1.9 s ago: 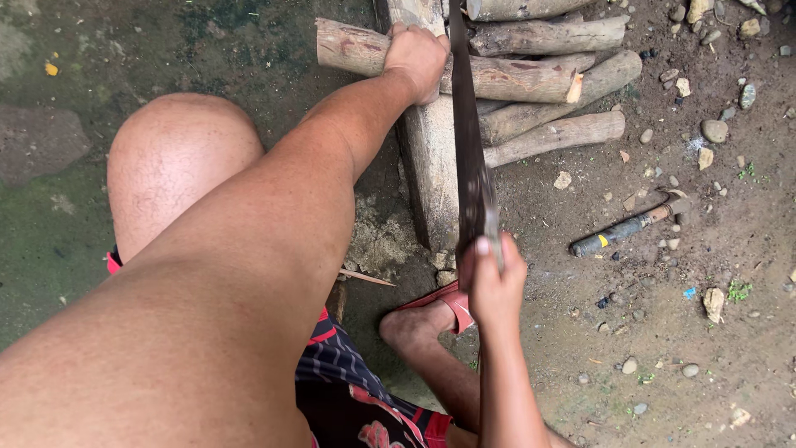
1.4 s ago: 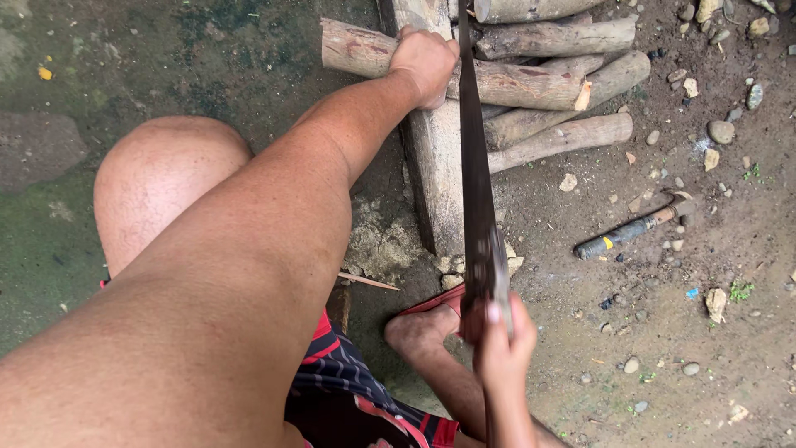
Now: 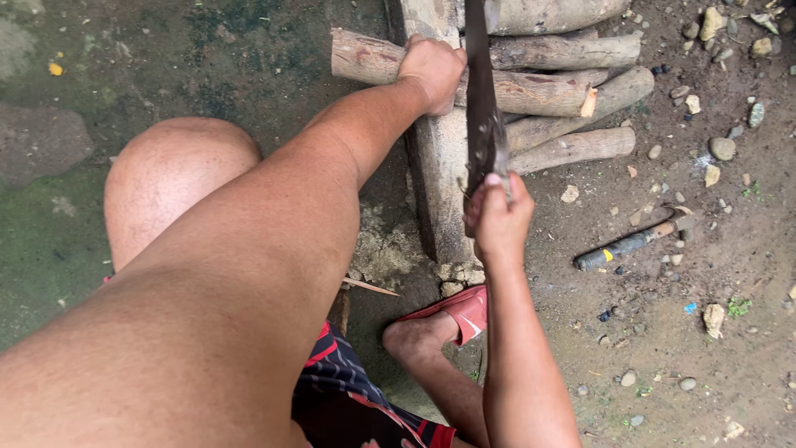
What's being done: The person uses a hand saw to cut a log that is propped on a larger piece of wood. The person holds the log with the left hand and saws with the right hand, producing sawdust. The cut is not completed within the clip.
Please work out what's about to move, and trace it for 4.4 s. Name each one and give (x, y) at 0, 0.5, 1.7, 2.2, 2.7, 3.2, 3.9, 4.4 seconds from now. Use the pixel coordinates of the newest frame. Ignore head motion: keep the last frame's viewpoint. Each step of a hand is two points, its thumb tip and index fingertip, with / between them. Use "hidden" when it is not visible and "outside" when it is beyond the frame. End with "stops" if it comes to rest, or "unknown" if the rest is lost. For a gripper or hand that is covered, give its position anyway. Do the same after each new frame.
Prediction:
hand saw with dark blade: (483, 112) (482, 237) (484, 249) (483, 118) (480, 160) (484, 203) (479, 180) (479, 178)
right hand: (490, 177)/(486, 192) (493, 341)/(484, 345) (509, 370)/(490, 370) (507, 182)/(493, 200) (502, 234)/(490, 249) (507, 302)/(494, 311) (497, 266)/(486, 279) (500, 259)/(488, 268)

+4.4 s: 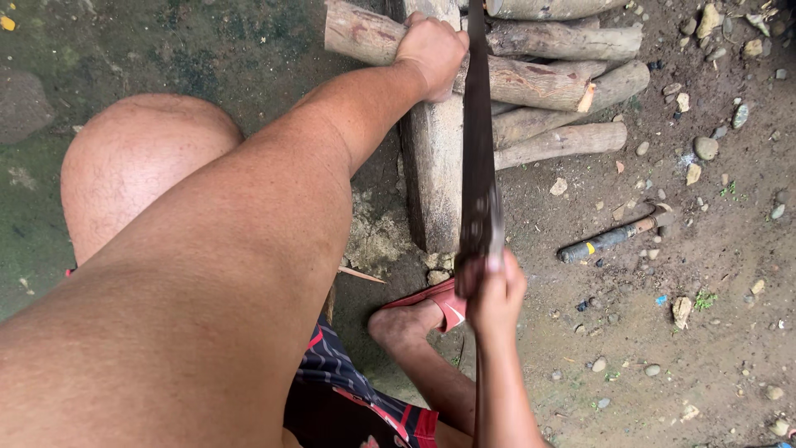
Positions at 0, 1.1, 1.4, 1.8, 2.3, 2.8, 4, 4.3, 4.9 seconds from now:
hand saw with dark blade: (479, 174) (480, 186) (485, 85) (477, 182) (480, 153) (477, 136) (446, 270) (456, 245) (481, 193)
log with an orange chipped end: (459, 67) (460, 71) (462, 66) (458, 66) (460, 67) (457, 68) (455, 85) (458, 86) (453, 80)
left hand: (436, 81)/(444, 43) (435, 76)/(446, 43) (436, 79)/(447, 42) (435, 76)/(446, 42) (433, 76)/(445, 42) (434, 80)/(445, 46) (433, 94)/(439, 68) (436, 92)/(442, 68) (430, 86)/(439, 56)
right hand: (494, 259)/(481, 267) (493, 275)/(483, 290) (494, 147)/(487, 166) (486, 273)/(477, 288) (491, 225)/(482, 246) (487, 201)/(478, 220) (439, 380)/(440, 371) (454, 370)/(447, 371) (456, 290)/(452, 290)

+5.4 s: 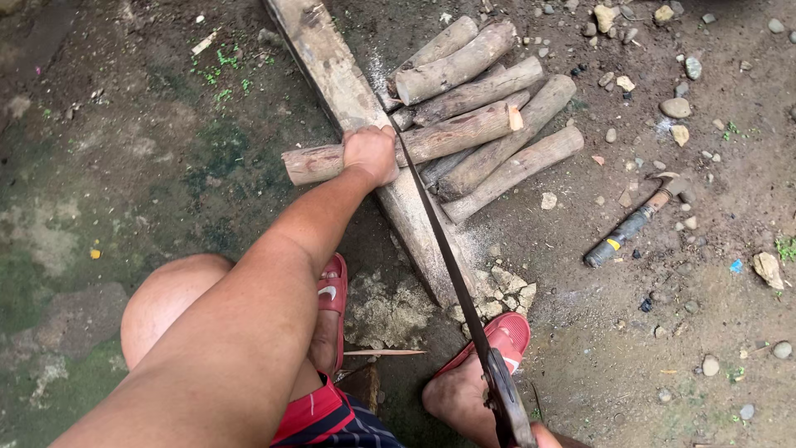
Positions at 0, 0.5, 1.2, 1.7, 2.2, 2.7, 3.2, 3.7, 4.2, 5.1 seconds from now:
hand saw with dark blade: (468, 309) (424, 201) (478, 303) (423, 175) (408, 160) (408, 159) (428, 216) (434, 219) (412, 168) (420, 188)
log with an orange chipped end: (402, 149) (389, 139) (401, 141) (399, 141) stops
left hand: (383, 158)/(381, 140) (380, 156)/(376, 137) (384, 156)/(378, 135) (380, 156)/(376, 133) (377, 150)/(373, 128) (372, 143)/(369, 126) (371, 148)/(369, 128) (374, 150)/(372, 132) stops
right hand: (510, 408)/(507, 399) (459, 289)/(463, 299) (521, 391)/(516, 386) (451, 240)/(454, 255) (433, 243)/(432, 249) (430, 228)/(428, 227) (455, 290)/(451, 297) (473, 299)/(467, 308) (444, 241)/(442, 257) (454, 261)/(455, 276)

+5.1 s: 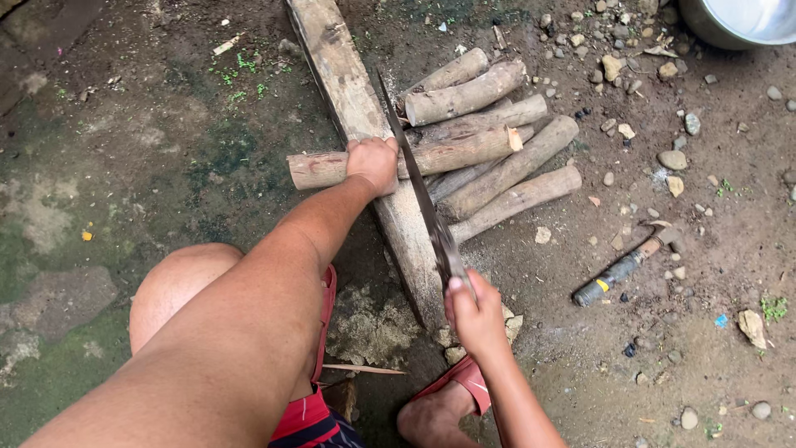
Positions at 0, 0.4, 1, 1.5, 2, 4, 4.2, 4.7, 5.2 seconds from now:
hand saw with dark blade: (427, 209) (437, 249) (427, 205) (426, 212) (448, 281) (462, 310) (441, 248) (420, 195) (456, 309)
right hand: (454, 283)/(453, 298) (465, 331)/(464, 348) (459, 279)/(458, 299) (455, 292)/(453, 310) (486, 386)/(477, 391) (512, 444)/(496, 444) (476, 337)/(470, 341) (446, 284)/(441, 297) (496, 418)/(487, 428)

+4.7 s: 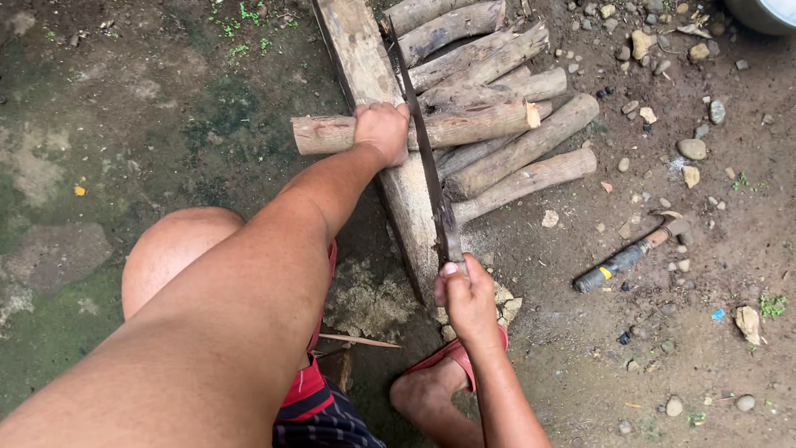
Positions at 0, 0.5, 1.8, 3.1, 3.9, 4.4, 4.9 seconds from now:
hand saw with dark blade: (432, 174) (460, 293) (435, 176) (438, 167) (436, 179) (468, 277) (480, 281)
log with an orange chipped end: (415, 132) (415, 133) (416, 140) (427, 135) (425, 146) stops
left hand: (395, 146)/(395, 121) (396, 147)/(395, 123) (396, 149)/(396, 128) (405, 146)/(406, 121) (403, 153)/(403, 134) (405, 161)/(403, 140) (411, 155)/(410, 136)
right hand: (454, 268)/(447, 281) (494, 402)/(484, 411) (461, 265)/(459, 282) (447, 246)/(443, 260) (449, 257)/(447, 269) (494, 384)/(486, 385) (527, 405)/(514, 415)

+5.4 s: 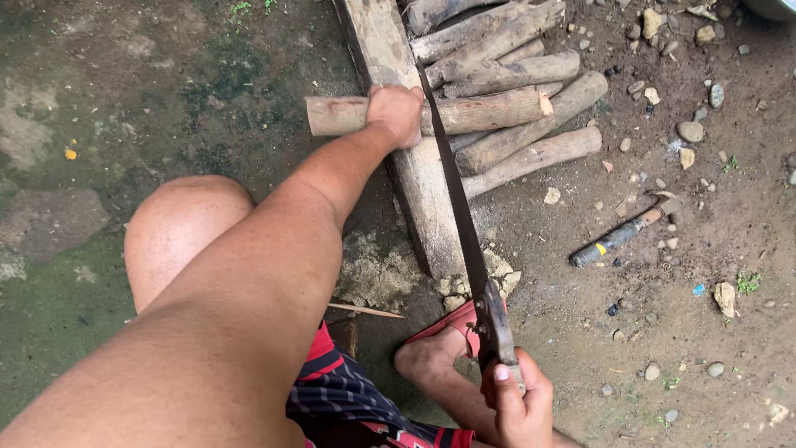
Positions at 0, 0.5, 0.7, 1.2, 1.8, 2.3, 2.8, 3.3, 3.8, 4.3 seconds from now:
hand saw with dark blade: (473, 255) (451, 199) (448, 187) (443, 195) (469, 264) (458, 171) (452, 172) (469, 253) (453, 163) (453, 191)
left hand: (403, 128)/(405, 106) (402, 122)/(403, 103) (403, 122)/(405, 102) (404, 123)/(408, 96) (415, 119)/(420, 96) (415, 123)/(417, 98) (414, 121)/(415, 92) (412, 118)/(416, 99) stops
right hand: (503, 365)/(495, 376) (475, 292)/(473, 305) (474, 282)/(470, 293) (439, 288)/(438, 293) (488, 363)/(474, 374) (478, 236)/(475, 254) (463, 246)/(460, 260) (494, 359)/(485, 368) (481, 230)/(478, 245) (477, 267)/(473, 284)

